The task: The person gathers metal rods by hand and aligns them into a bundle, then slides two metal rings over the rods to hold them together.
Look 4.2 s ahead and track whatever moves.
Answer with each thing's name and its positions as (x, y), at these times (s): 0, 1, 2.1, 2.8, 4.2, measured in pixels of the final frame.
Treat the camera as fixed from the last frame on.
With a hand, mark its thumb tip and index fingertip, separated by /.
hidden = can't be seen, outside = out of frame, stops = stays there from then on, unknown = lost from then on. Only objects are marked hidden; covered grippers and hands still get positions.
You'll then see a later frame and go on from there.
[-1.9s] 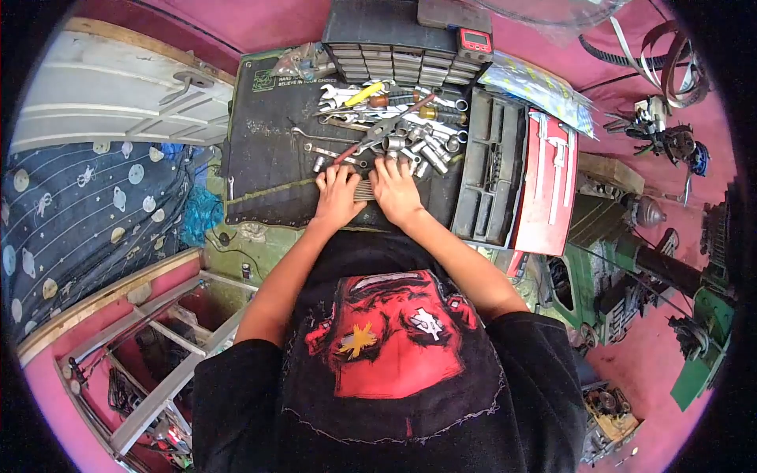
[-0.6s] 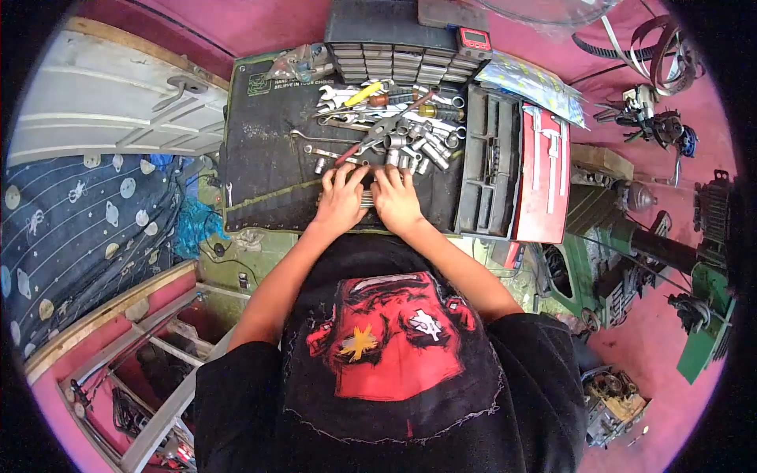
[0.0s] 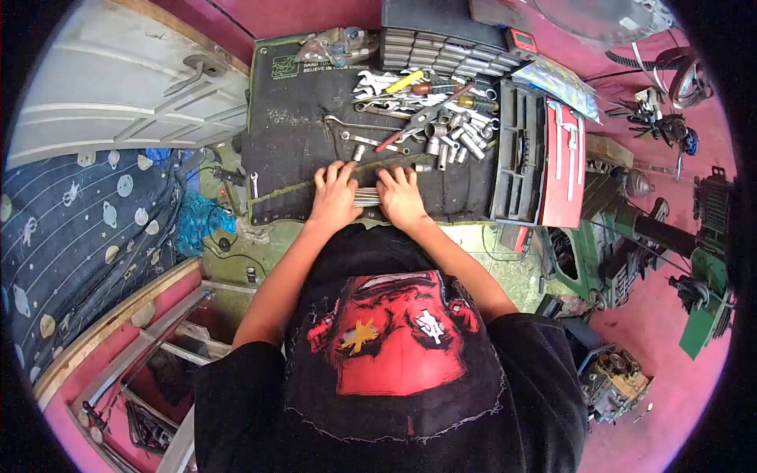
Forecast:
left hand: (356, 209)/(353, 188) (348, 209)/(345, 185) (362, 205)/(356, 184) (366, 207)/(357, 178) (316, 112)/(319, 102)
right hand: (381, 194)/(382, 186) (387, 200)/(400, 178) (397, 196)/(406, 177) (403, 191)/(406, 173) (335, 112)/(335, 105)

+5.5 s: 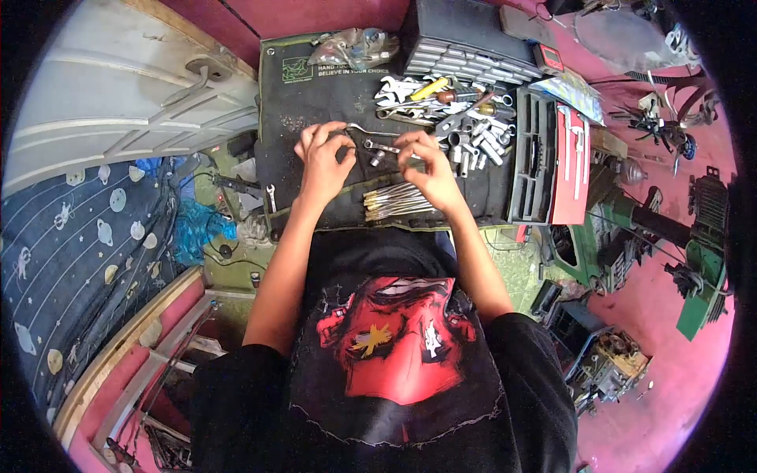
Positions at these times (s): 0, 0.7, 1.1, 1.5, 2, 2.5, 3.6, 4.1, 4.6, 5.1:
left hand: (350, 155)/(349, 149) (407, 195)/(409, 188) (426, 206)/(428, 198) (440, 209)/(443, 202) (437, 208)/(440, 201) (404, 203)/(407, 195) (399, 221)/(404, 196) (397, 216)/(392, 184) (398, 211)/(394, 191) (398, 212)/(395, 191)
right hand: (405, 175)/(403, 166) (429, 215)/(437, 211) (450, 206)/(449, 197) (455, 206)/(454, 193) (454, 217)/(457, 210) (438, 206)/(442, 205) (426, 204)/(414, 175) (420, 205)/(413, 179) (414, 199)/(413, 183) (415, 199)/(414, 185)

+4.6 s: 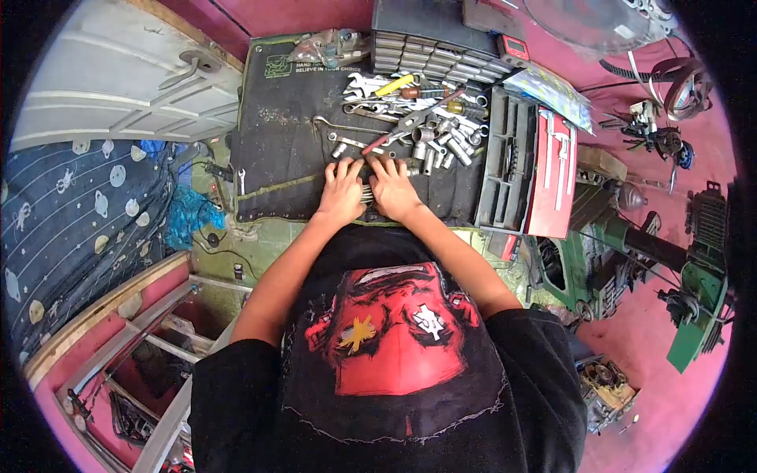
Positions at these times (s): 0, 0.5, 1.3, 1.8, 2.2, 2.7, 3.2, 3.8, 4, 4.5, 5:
left hand: (357, 204)/(355, 184) (358, 205)/(355, 184) (354, 198)/(354, 186) (356, 196)/(355, 185) (356, 202)/(357, 187) (341, 192)/(339, 178) (344, 190)/(342, 173) (349, 189)/(345, 172) stops
right hand: (375, 193)/(375, 177) (375, 193)/(376, 180) (372, 190)/(374, 180) (377, 194)/(379, 182) (377, 196)/(378, 181) (382, 193)/(379, 169) (381, 193)/(379, 165) (383, 193)/(380, 165) (383, 197)/(376, 169) (393, 191)/(381, 169) (396, 189)/(383, 169)

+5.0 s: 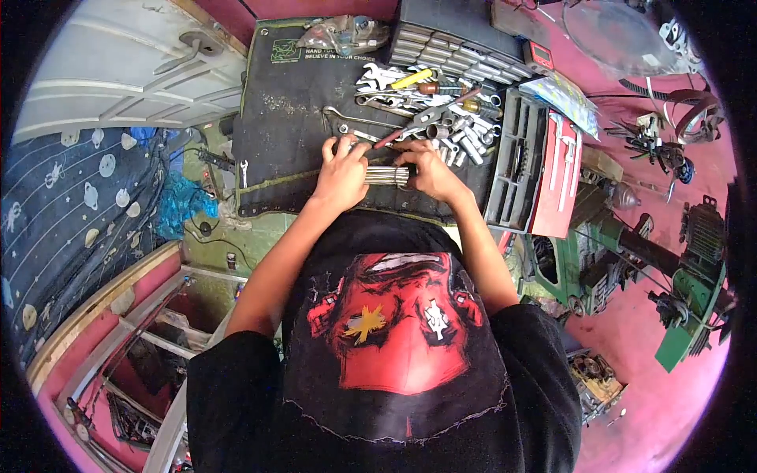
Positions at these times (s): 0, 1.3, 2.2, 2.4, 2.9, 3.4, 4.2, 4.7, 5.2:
bundle of thin metal rods: (377, 175) (380, 175) (381, 190) (382, 190) (371, 170) (366, 156) (364, 153) (362, 151) (368, 164)
thin dark metal ring: (396, 176) (398, 177) (397, 184) (396, 179) (379, 171) (372, 164) (371, 163) (366, 150) (376, 161)
left hand: (362, 183)/(360, 167) (363, 185)/(362, 166) (367, 192)/(366, 178) (367, 193)/(367, 177) (363, 180)/(357, 166) (353, 166)/(344, 148) (351, 166)/(342, 152) (350, 165)/(340, 156) (356, 178)/(347, 167)
right hand: (408, 186)/(396, 166) (412, 181)/(396, 164) (389, 179)/(382, 157) (384, 175)/(378, 154) (373, 191)/(373, 177) (371, 187)/(376, 181) (371, 192)/(389, 179) (392, 180)/(393, 158) (398, 171)/(380, 144)

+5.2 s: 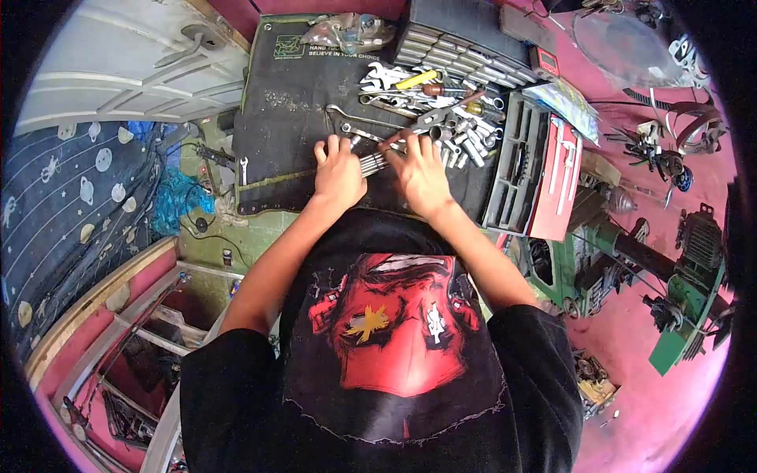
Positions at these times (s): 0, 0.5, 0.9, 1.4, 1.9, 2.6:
bundle of thin metal rods: (370, 164) (380, 174) (382, 177) (383, 180) (386, 187) (386, 192)
thin dark metal ring: (378, 161) (388, 173) (390, 178) (391, 180) (393, 187) (393, 194)
left hand: (358, 177)/(349, 166) (364, 187)/(359, 159) (369, 189)/(364, 169) (370, 190)/(367, 166) (372, 198)/(373, 169) (371, 197)/(372, 174)
right hand: (400, 172)/(384, 145) (414, 184)/(400, 155) (412, 183)/(397, 163) (406, 187)/(396, 165) (411, 188)/(388, 170) (394, 182)/(385, 181)

